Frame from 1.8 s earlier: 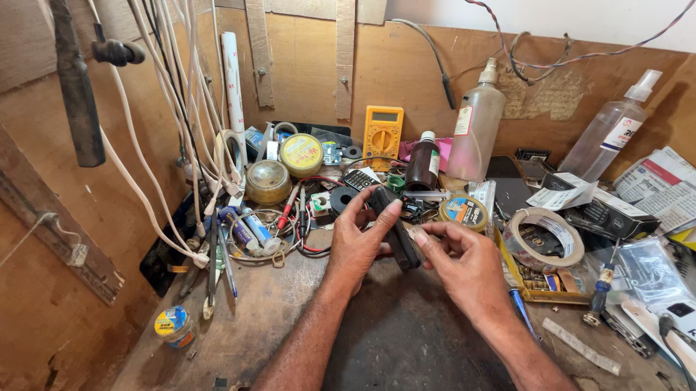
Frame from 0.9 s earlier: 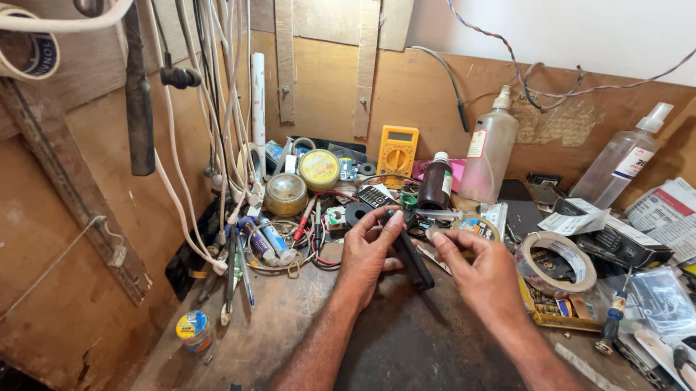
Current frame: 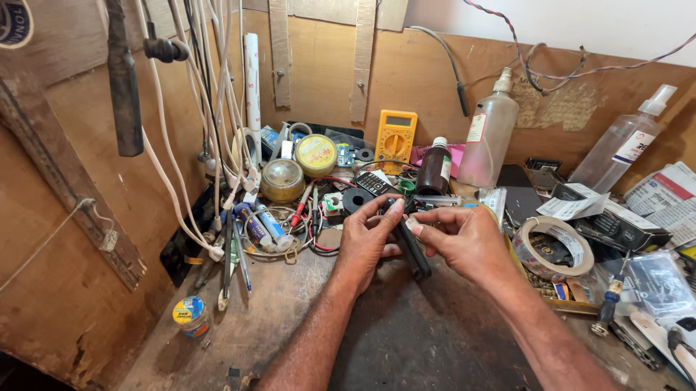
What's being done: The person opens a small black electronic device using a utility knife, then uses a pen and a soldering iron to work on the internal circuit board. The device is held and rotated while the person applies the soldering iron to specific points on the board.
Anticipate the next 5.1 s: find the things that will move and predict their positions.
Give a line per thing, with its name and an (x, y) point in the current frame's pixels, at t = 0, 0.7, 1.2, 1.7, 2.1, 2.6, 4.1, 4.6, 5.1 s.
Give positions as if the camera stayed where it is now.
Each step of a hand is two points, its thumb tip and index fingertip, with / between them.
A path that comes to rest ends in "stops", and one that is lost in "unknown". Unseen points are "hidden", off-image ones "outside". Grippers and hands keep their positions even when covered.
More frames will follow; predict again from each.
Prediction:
small black mobile phone: (407, 239) (407, 240) (408, 240) (407, 240) (402, 240) (387, 236) (411, 235) stops
black phone back cover: (412, 239) (411, 239) (412, 239) (410, 239) (403, 240) (388, 236) (416, 235) (420, 236) (423, 237)
utility knife with white and yellow handle: (416, 226) (424, 239) (429, 242) (443, 263) (464, 297) (474, 281) (434, 290) (435, 286) (438, 283)
left hand: (398, 205)/(403, 200) (399, 206)/(403, 199) (409, 216)/(402, 198) (410, 214)/(399, 201) (410, 212)/(390, 194) (393, 206)/(404, 209) (409, 216)/(397, 194) (425, 244)/(396, 195) (423, 246)/(395, 193)
right hand: (414, 228)/(413, 221) (421, 240)/(420, 233) (424, 244)/(420, 233) (439, 265)/(438, 251) (444, 270)/(438, 267) (428, 281)/(450, 260) (421, 279)/(436, 221) (433, 282)/(454, 216) (425, 275)/(457, 214)

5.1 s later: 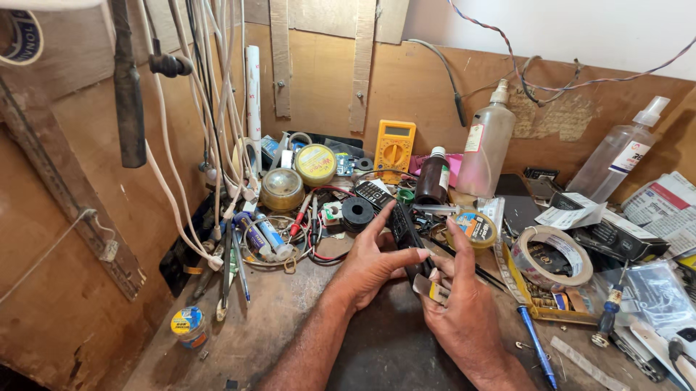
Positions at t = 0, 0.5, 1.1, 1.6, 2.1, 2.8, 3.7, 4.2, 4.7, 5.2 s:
small black mobile phone: (409, 241) (411, 245) (400, 266) (402, 267) (397, 266) (387, 257) (391, 249) (386, 241) (381, 248) (383, 255)
black phone back cover: (422, 246) (426, 247) (447, 250) (501, 235) (502, 242) stops
utility knife with white and yellow handle: (437, 292) (455, 284) (492, 276) (556, 256) (508, 259) (465, 291) (465, 291) hidden hidden hidden
blue pen-like screwdriver: (536, 344) (536, 344) (536, 344) (536, 344) hidden hidden (551, 283) (439, 239) (458, 240) (451, 241)
left hand: (423, 255)/(394, 202) (417, 262)/(398, 203) (377, 218)/(410, 214) (384, 216)/(417, 218) (400, 227)/(405, 228) (394, 240)/(384, 214) (396, 228)/(391, 214) (387, 227)/(390, 218) (382, 234)/(384, 224) (383, 243)/(378, 223)
right hand: (424, 284)/(456, 223) (440, 273)/(468, 224) (482, 267)/(500, 240) (543, 247)/(559, 238) (488, 253)/(494, 248) (482, 272)/(472, 246) (554, 293)/(566, 296) (437, 235)/(442, 230) (446, 231)/(444, 238) (435, 235)/(435, 244)

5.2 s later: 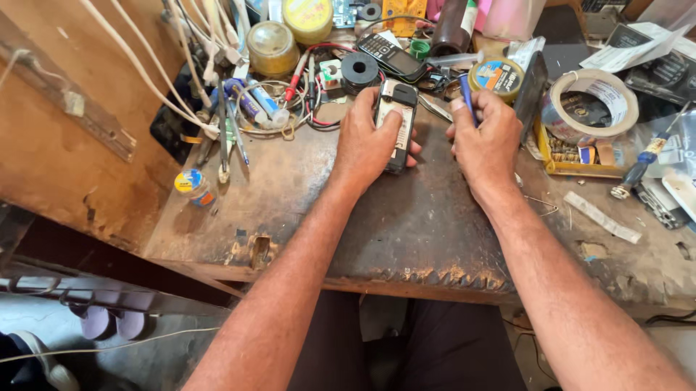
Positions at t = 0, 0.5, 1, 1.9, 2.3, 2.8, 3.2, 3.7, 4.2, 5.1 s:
small black mobile phone: (396, 126) (393, 135) (390, 165) (398, 137) (399, 146) (409, 170) (413, 169) (419, 178) (411, 151) (389, 165)
blue pen-like screwdriver: (468, 98) (455, 117) (454, 170) (454, 109) (470, 105) (474, 120) (471, 129) (488, 135) (499, 133) (474, 124)
left hand: (396, 112)/(392, 90) (395, 117)/(395, 101) (394, 147)/(388, 128) (399, 133)/(390, 93) (396, 148)/(381, 92) (406, 144)/(396, 115) (410, 146)/(408, 120) (420, 147)/(412, 132) (394, 128)/(381, 121) (372, 164)/(358, 136)
right hand: (456, 99)/(457, 110) (445, 118)/(448, 125) (442, 161)/(448, 154) (449, 117)/(448, 121) (463, 113)/(459, 121) (462, 118)/(462, 120) (463, 121)/(466, 125) (490, 126)/(490, 130) (494, 124)/(506, 117) (461, 127)/(507, 84)

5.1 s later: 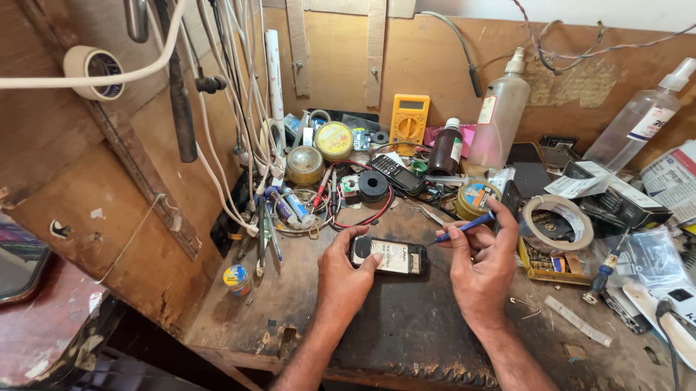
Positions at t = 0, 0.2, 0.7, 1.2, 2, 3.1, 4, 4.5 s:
small black mobile phone: (391, 256) (391, 256) (391, 257) (393, 257) (395, 256) (387, 240) (408, 278) (408, 265)
blue pen-like screwdriver: (463, 228) (461, 227) (445, 222) (465, 218) (450, 208) (474, 230) (434, 237) (461, 231)
left hand: (377, 255)/(365, 230) (377, 256)/(366, 230) (378, 257)/(366, 232) (381, 256)/(371, 231) (386, 255)/(375, 230) (359, 230)/(363, 227) (403, 228)/(406, 229) (397, 236)/(399, 224)
right hand: (453, 230)/(487, 200) (450, 229)/(480, 200) (430, 231)/(455, 197) (456, 218)/(494, 186) (439, 209)/(475, 177) (482, 222)/(501, 210) (406, 241)/(408, 230) (459, 219)/(457, 219)

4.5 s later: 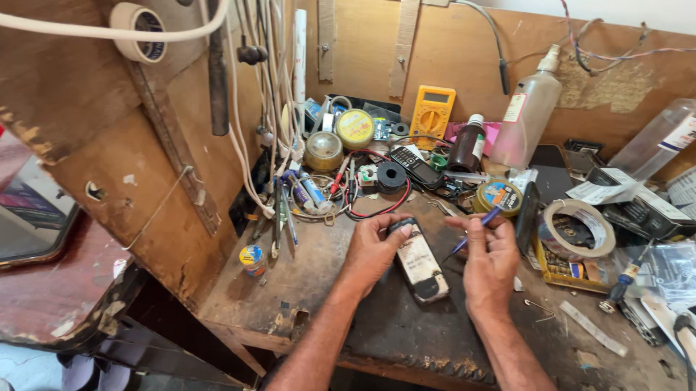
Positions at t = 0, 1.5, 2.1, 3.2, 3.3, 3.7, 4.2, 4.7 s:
small black mobile phone: (418, 261) (419, 263) (419, 262) (412, 238) (411, 232) (392, 223) stops
blue pen-like screwdriver: (475, 230) (428, 199) (429, 197) (464, 250) (460, 246) (465, 232) (479, 226) (468, 225)
left hand: (409, 231)/(411, 219) (411, 232)/(410, 225) (410, 231)/(409, 223) (393, 215)/(392, 204) (394, 213)/(395, 202) (404, 233)/(404, 213) stops
right hand: (475, 219)/(472, 218) (418, 203)/(437, 165) (429, 198)/(443, 161) (443, 253)/(448, 271) (439, 247)/(442, 263) (455, 239)/(449, 230) (475, 224)/(489, 213) (464, 226)/(490, 202)

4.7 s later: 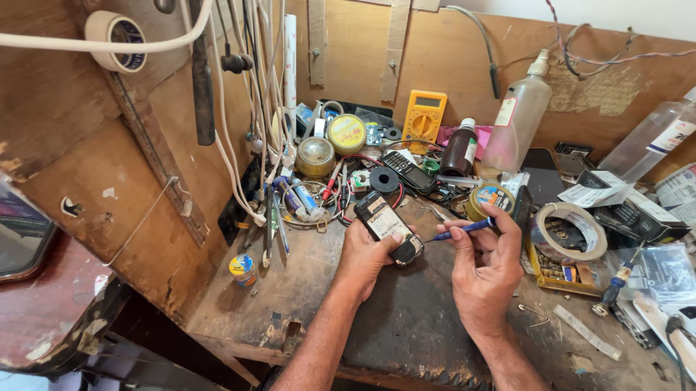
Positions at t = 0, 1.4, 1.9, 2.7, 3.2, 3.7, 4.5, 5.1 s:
blue pen-like screwdriver: (462, 229) (450, 228) stops
right hand: (458, 230)/(483, 206) (444, 227)/(461, 197) (444, 227)/(468, 194) (444, 224)/(464, 195) (446, 222)/(468, 192) (448, 223)/(466, 194) (442, 219)/(461, 192) (446, 224)/(465, 194)

